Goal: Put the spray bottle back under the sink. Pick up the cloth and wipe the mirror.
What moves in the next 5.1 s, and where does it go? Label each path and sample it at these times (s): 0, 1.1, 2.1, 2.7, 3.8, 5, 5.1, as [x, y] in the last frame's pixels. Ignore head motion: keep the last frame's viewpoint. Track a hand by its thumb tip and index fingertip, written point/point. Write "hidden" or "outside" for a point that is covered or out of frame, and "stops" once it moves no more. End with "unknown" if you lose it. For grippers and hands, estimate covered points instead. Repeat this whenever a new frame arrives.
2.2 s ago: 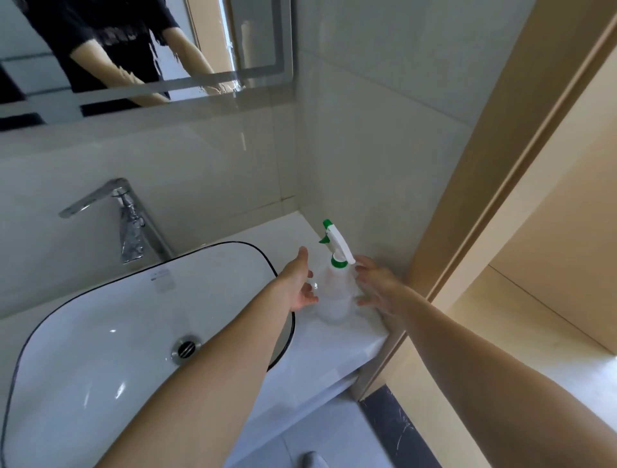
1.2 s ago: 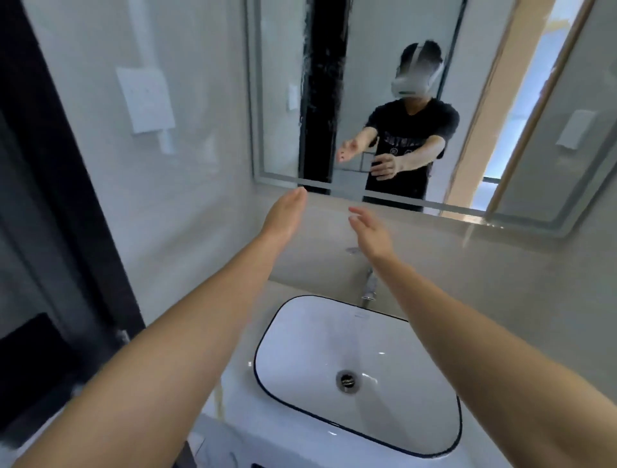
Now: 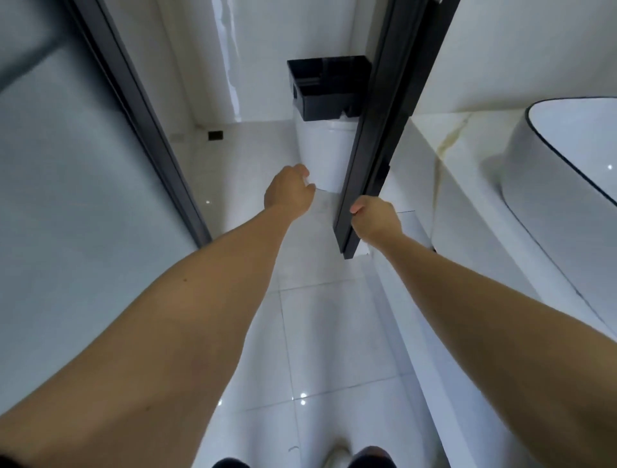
folded brown cloth: hidden [436, 286] [423, 291] [335, 235] hidden hidden hidden
left hand: [311, 183]/[306, 174] [389, 277]/[416, 265] [387, 276]/[399, 277] [323, 194]/[328, 196] unknown
right hand: [365, 216]/[353, 212] [418, 308]/[431, 297] [418, 314]/[419, 311] [374, 224]/[375, 222] unknown

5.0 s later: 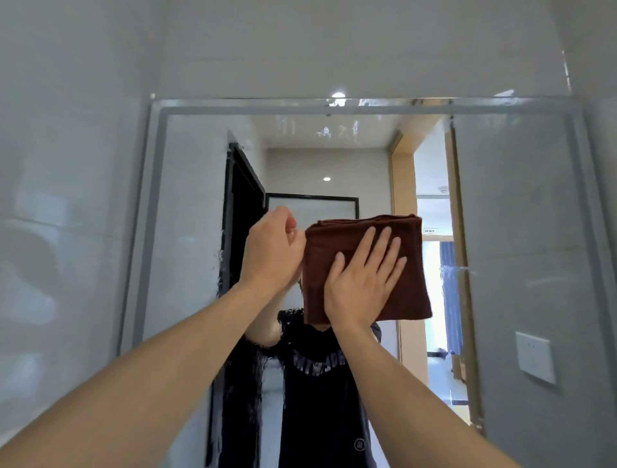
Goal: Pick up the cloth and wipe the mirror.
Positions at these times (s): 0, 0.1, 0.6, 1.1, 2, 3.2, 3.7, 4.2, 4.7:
folded brown cloth: [366, 269] [350, 266] [425, 206] [284, 242] [357, 175] [271, 146] [207, 190] [190, 129] [167, 302]
left hand: [297, 229]/[294, 232] [271, 222]/[266, 227] [283, 203]/[275, 204] [217, 204]/[211, 213] [251, 184]/[251, 185] [135, 214]/[143, 208] [138, 218]/[143, 211] [100, 181]/[115, 156] [94, 262]/[118, 239]
right hand: [342, 254]/[375, 231] [324, 253]/[355, 228] [398, 196]/[424, 170] [250, 252]/[257, 214] [328, 170]/[344, 138] [230, 142]/[246, 108] [175, 204]/[174, 167] [148, 131]/[158, 94] [122, 311]/[131, 265]

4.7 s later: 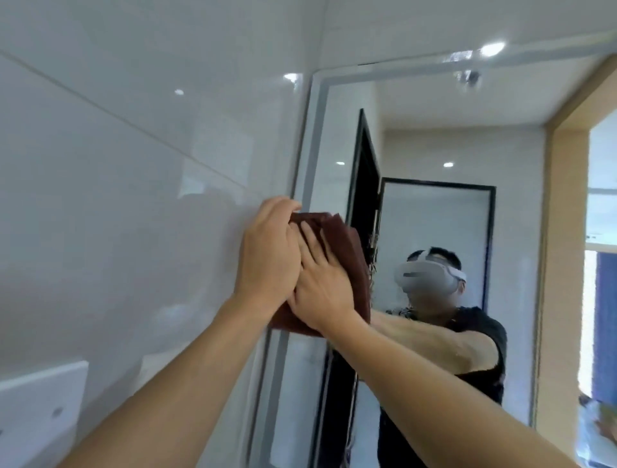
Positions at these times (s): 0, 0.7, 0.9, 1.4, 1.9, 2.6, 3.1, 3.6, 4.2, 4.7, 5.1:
folded brown cloth: [321, 274] [357, 316] [379, 384] [355, 284] [338, 429] [294, 441] outside [453, 405] outside outside outside
left hand: [279, 223]/[296, 204] [255, 274]/[273, 251] [252, 324]/[274, 295] [298, 289]/[289, 264] [296, 351]/[281, 346] [289, 320]/[274, 325] [393, 326]/[370, 330] [422, 302]/[401, 311] [559, 388]/[537, 396] outside outside
right hand: [284, 276]/[292, 233] [317, 328]/[319, 276] [342, 398]/[332, 342] [312, 287]/[329, 242] [302, 441]/[299, 383] [256, 452]/[267, 396] outside/[407, 416] [404, 398]/[425, 348] outside outside outside

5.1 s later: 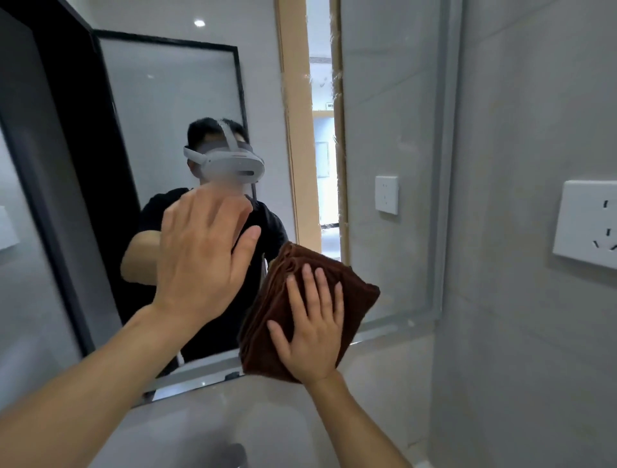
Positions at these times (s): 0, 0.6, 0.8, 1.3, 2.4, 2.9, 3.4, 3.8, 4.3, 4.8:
folded brown cloth: [307, 313] [415, 274] [334, 244] [253, 175] outside [166, 3] outside outside outside outside
left hand: [252, 225]/[243, 211] [220, 253]/[214, 244] [152, 248]/[148, 241] [152, 124]/[149, 106] outside [213, 36]/outside outside outside outside outside
right hand: [272, 311]/[293, 269] [391, 268]/[414, 232] [298, 240]/[316, 195] [208, 181]/[197, 122] outside outside outside outside outside outside

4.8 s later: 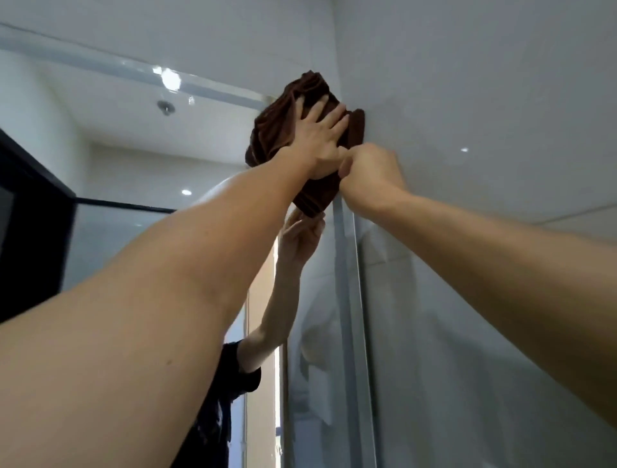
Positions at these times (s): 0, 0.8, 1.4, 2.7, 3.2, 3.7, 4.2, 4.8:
folded brown cloth: [305, 141] [240, 149] [221, 265] outside [257, 359] outside [240, 454] [164, 357]
left hand: [346, 147]/[345, 115] [297, 154]/[280, 114] [265, 296]/[284, 244] outside [309, 390]/[310, 324] outside outside/[292, 407] [212, 400]/[233, 326]
right hand: [351, 173]/[342, 167] [356, 211]/[336, 210] [378, 270]/[360, 250] [379, 309]/[367, 293] [367, 313]/[351, 293] [351, 420]/[338, 407] [357, 377]/[339, 360] [301, 345]/[285, 327]

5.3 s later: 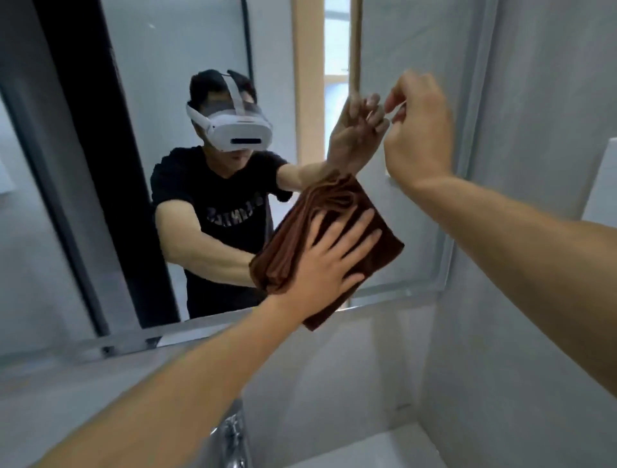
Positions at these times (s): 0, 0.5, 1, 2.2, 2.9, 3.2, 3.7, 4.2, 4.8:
folded brown cloth: [324, 248] [227, 17] outside outside outside outside outside outside outside
left hand: [358, 273]/[373, 228] [283, 58]/outside outside outside outside outside unknown
right hand: [417, 119]/[391, 108] [402, 30]/[381, 7] outside outside outside outside outside outside outside

